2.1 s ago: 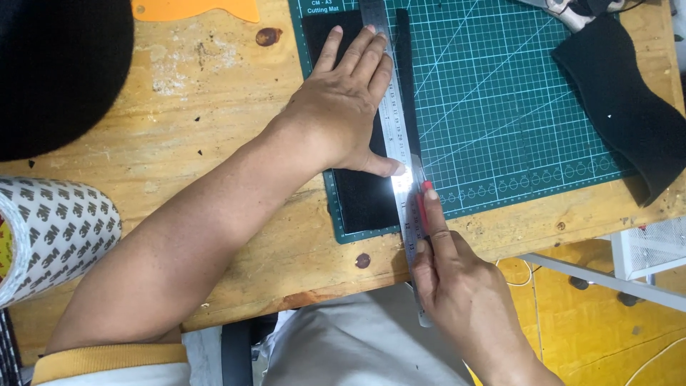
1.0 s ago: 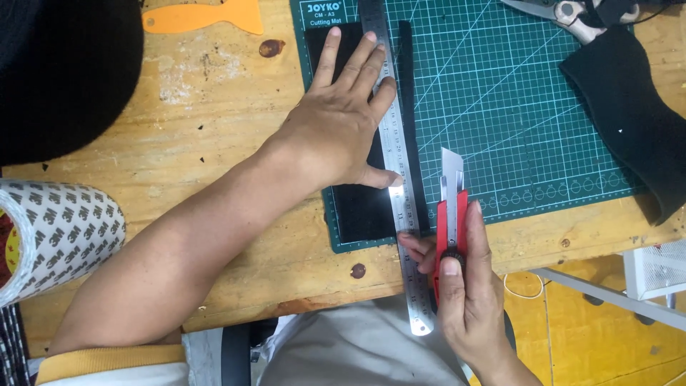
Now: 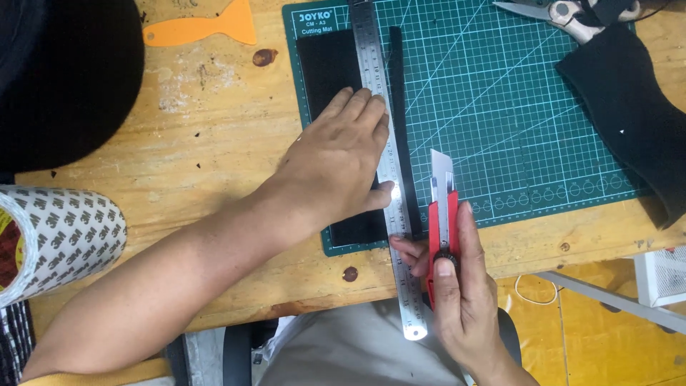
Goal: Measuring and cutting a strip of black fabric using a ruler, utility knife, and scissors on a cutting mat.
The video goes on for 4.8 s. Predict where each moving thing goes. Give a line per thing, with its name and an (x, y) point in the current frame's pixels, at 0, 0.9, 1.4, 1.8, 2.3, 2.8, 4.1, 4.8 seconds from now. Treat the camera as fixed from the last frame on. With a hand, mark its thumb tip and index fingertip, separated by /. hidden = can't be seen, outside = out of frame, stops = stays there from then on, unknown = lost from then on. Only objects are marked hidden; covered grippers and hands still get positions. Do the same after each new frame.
red utility knife: (444, 225) (446, 225) (445, 223) (447, 223) (453, 242) (454, 244) (411, 199) (411, 211)
left hand: (396, 188)/(387, 115) (400, 208)/(391, 119) (399, 207)/(389, 118) (401, 211)/(389, 119) (402, 219)/(387, 119) (404, 244)/(390, 120) stops
right hand: (443, 266)/(465, 207) (450, 266)/(470, 209) (448, 264)/(469, 208) (449, 264)/(470, 207) (456, 286)/(477, 227) (455, 284)/(478, 227) (407, 239)/(421, 182) (404, 259)/(414, 200)

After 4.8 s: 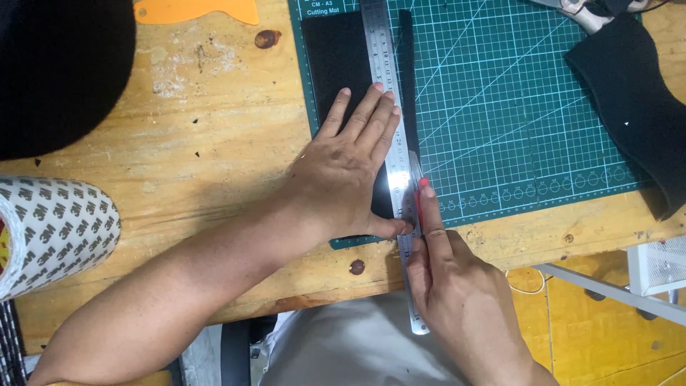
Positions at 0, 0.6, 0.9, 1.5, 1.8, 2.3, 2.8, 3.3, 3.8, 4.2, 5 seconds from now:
red utility knife: (422, 202) (423, 211) (425, 218) (427, 230) (429, 237) (430, 246) (430, 258) (433, 263) (529, 234) (530, 72) (538, 86)
left hand: (411, 234)/(399, 107) (410, 236)/(400, 107) (409, 234)/(402, 107) (410, 234)/(400, 109) (408, 232)/(401, 109) (406, 232)/(400, 110) (407, 232)/(399, 110) (406, 230)/(400, 109) (409, 231)/(403, 109) (417, 215)/(403, 103) (347, 84)/(321, 24)
right hand: (414, 250)/(426, 190) (416, 265)/(427, 207) (418, 273)/(430, 214) (420, 288)/(431, 231) (422, 296)/(435, 242) (422, 307)/(435, 254) (423, 321)/(437, 269) (426, 328)/(438, 273) (515, 282)/(551, 225) (529, 110)/(547, 56) (464, 72)/(464, 70)

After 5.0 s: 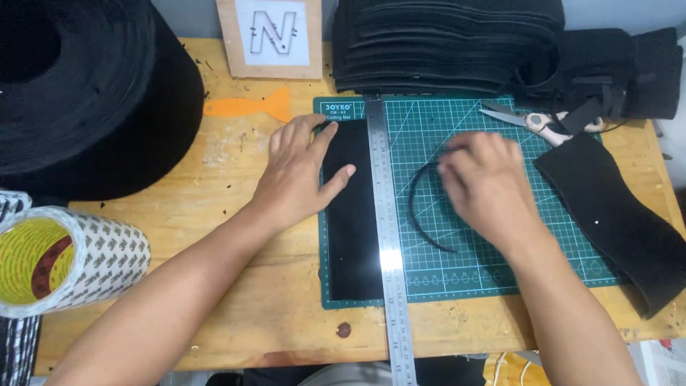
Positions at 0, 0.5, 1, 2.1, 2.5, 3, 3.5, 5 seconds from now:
steel ruler: (388, 236) (388, 236) (388, 236) (431, 247) (425, 240) stops
rectangular black fabric piece: (352, 209) (354, 209) (351, 210) (333, 200) (352, 206) (362, 204) (356, 200) (362, 205)
thin black fabric strip: (412, 202) (518, 142) (500, 103) stops
left hand: (349, 171)/(334, 128) (352, 167)/(334, 123) (349, 160)/(320, 125) (327, 143)/(324, 133) (340, 148)/(329, 139) (344, 151)/(339, 138) (330, 136)/(326, 129) (337, 143)/(344, 135)
right hand: (444, 170)/(444, 168) (601, 119)/(602, 112) (499, 131)/(519, 116) (414, 206)/(410, 177) (407, 180)/(406, 145) (405, 165)/(398, 160) (390, 192)/(395, 172) (400, 180)/(397, 170)

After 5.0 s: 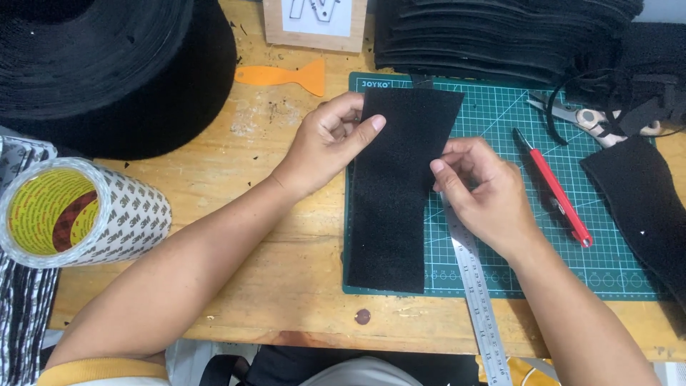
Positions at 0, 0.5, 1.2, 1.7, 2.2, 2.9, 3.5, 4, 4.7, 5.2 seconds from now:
rectangular black fabric piece: (396, 190) (396, 197) (393, 195) (395, 195) (393, 194) (394, 194) (392, 194) (390, 193) (390, 187) (382, 193)
thin black fabric strip: (555, 92) (555, 92) (555, 92) (555, 92) (557, 90) (642, 62) (642, 62) hidden hidden hidden
scissors with pale handles: (590, 121) (590, 121) (590, 121) (590, 121) (590, 121) (587, 118) (566, 109) (595, 97) (522, 158) (500, 159)
left hand: (377, 120)/(385, 112) (376, 129)/(381, 124) (382, 127)/(374, 138) (380, 127)/(382, 125) (381, 128)/(383, 124) (382, 127)/(379, 129) (379, 124)/(366, 134) (379, 124)/(380, 121) (372, 116)/(374, 114) (371, 125)/(363, 120)
right hand: (440, 166)/(438, 156) (445, 160)/(444, 153) (568, 113)/(572, 108) (593, 126)/(595, 107) (559, 127)/(563, 123) (584, 119)/(593, 101) (568, 117)/(562, 106) (614, 97)/(603, 78) (490, 173)/(510, 111) (480, 180)/(483, 129)

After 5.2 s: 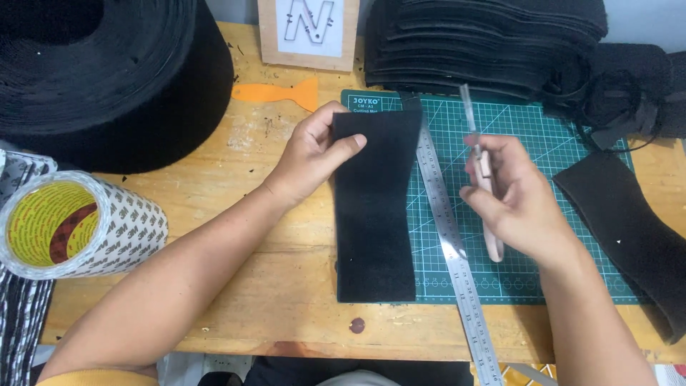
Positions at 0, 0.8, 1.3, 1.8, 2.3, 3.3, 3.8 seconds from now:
rectangular black fabric piece: (374, 204) (358, 216) (351, 225) (344, 223) (345, 220) (346, 234) (344, 233)
scissors with pale handles: (482, 169) (493, 145) (468, 149) (480, 146) (454, 135) (408, 170) (399, 170)
left hand: (363, 139)/(354, 135) (371, 141)/(374, 114) (377, 145)/(377, 135) (371, 143)/(366, 137) (370, 139)/(367, 129) (381, 150)/(375, 144) (381, 152)/(370, 144)
right hand: (467, 190)/(468, 142) (480, 157)/(484, 133) (470, 175)/(462, 169) (468, 182)/(461, 138) (495, 194)/(473, 142) (439, 227)/(423, 181) (424, 227)/(418, 170)

